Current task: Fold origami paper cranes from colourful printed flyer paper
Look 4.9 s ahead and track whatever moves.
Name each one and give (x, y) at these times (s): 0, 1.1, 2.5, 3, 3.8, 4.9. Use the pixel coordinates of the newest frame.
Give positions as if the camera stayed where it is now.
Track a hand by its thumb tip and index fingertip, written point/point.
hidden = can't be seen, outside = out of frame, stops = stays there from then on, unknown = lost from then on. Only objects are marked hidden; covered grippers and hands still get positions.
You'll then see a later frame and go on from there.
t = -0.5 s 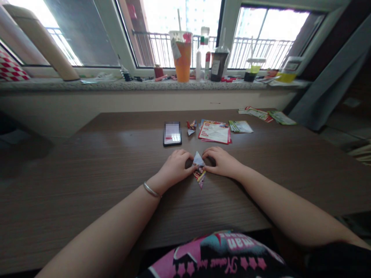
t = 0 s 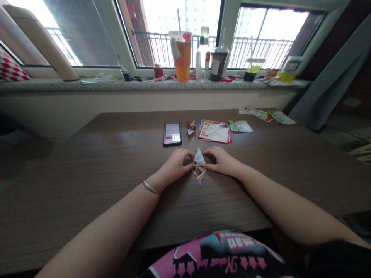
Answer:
left hand: (194, 166)/(194, 159) (194, 165)/(200, 166) (193, 168)/(194, 170) (196, 171)/(199, 167) (194, 167)/(193, 168) (196, 168)/(194, 166)
right hand: (203, 167)/(202, 157) (208, 164)/(201, 167) (203, 169)/(204, 168) (206, 163)/(201, 156) (203, 167)/(203, 164) (202, 165)/(201, 166)

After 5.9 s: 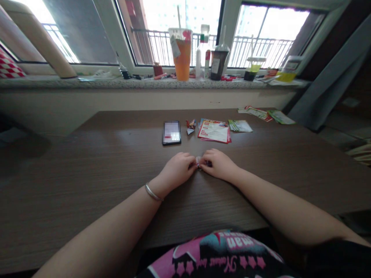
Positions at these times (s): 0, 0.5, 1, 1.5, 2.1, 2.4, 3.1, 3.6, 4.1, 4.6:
left hand: (196, 166)/(193, 169) (197, 165)/(193, 167) (197, 164)/(191, 167) (196, 164)/(191, 166) (196, 165)/(191, 164) (194, 166)/(190, 166) (191, 166)/(192, 165) (188, 166)/(191, 168) (195, 166)/(200, 164) (196, 167)/(199, 166)
right hand: (201, 166)/(202, 167) (200, 165)/(206, 167) (200, 164)/(205, 167) (200, 165)/(205, 166) (201, 165)/(205, 162) (203, 165)/(205, 165) (203, 166)/(204, 164) (202, 166)/(203, 160) (203, 163)/(207, 161) (202, 165)/(206, 164)

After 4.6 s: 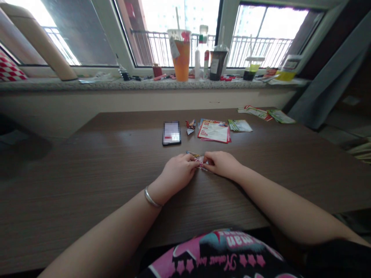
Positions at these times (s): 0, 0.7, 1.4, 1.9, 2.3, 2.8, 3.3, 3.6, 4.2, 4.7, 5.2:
left hand: (196, 167)/(199, 167) (195, 166)/(194, 168) (196, 165)/(200, 161) (196, 165)/(193, 167) (194, 166)/(194, 167) (195, 168)/(195, 170) (193, 169)/(193, 170) (198, 166)/(192, 170) (197, 165)/(191, 168) stops

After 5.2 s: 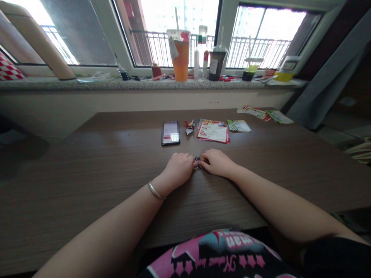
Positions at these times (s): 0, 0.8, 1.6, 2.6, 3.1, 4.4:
left hand: (196, 163)/(191, 165) (195, 164)/(192, 164) (194, 167)/(198, 168) (189, 167)/(191, 169) (187, 169)/(193, 171) (195, 167)/(196, 158)
right hand: (199, 163)/(203, 165) (200, 164)/(203, 165) (203, 163)/(202, 163) (206, 165)/(204, 167) (210, 168)/(205, 168) (202, 166)/(199, 161)

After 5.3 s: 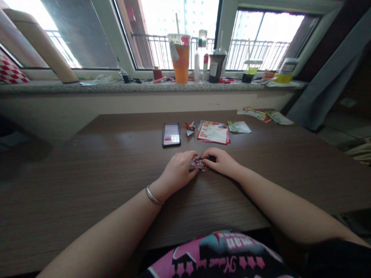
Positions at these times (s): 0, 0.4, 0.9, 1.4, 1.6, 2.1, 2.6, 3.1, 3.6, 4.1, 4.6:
left hand: (197, 169)/(197, 159) (196, 168)/(199, 160) (195, 168)/(196, 165) (196, 168)/(194, 168) stops
right hand: (204, 161)/(202, 161) (205, 164)/(204, 163) (204, 164)/(204, 164) (201, 167)/(203, 167) (201, 168)/(204, 169) (204, 169)/(202, 170) (203, 170)/(202, 168) (201, 170)/(203, 169) (201, 167)/(201, 167) (201, 165)/(205, 166) (200, 165)/(207, 168)

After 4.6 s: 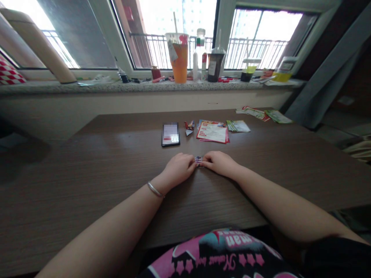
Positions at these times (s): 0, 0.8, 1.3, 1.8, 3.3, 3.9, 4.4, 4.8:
left hand: (196, 163)/(192, 167) (196, 163)/(193, 165) (194, 164)/(193, 164) (194, 163)/(193, 163) (198, 172)/(203, 167) (197, 171)/(201, 167) (195, 169)/(200, 167) (197, 167)/(198, 163)
right hand: (199, 164)/(206, 167) (200, 164)/(204, 165) (202, 164)/(203, 163) (202, 163)/(202, 163) (205, 158)/(204, 159) (207, 156)/(205, 156) (208, 159)/(201, 162) (206, 161)/(200, 160)

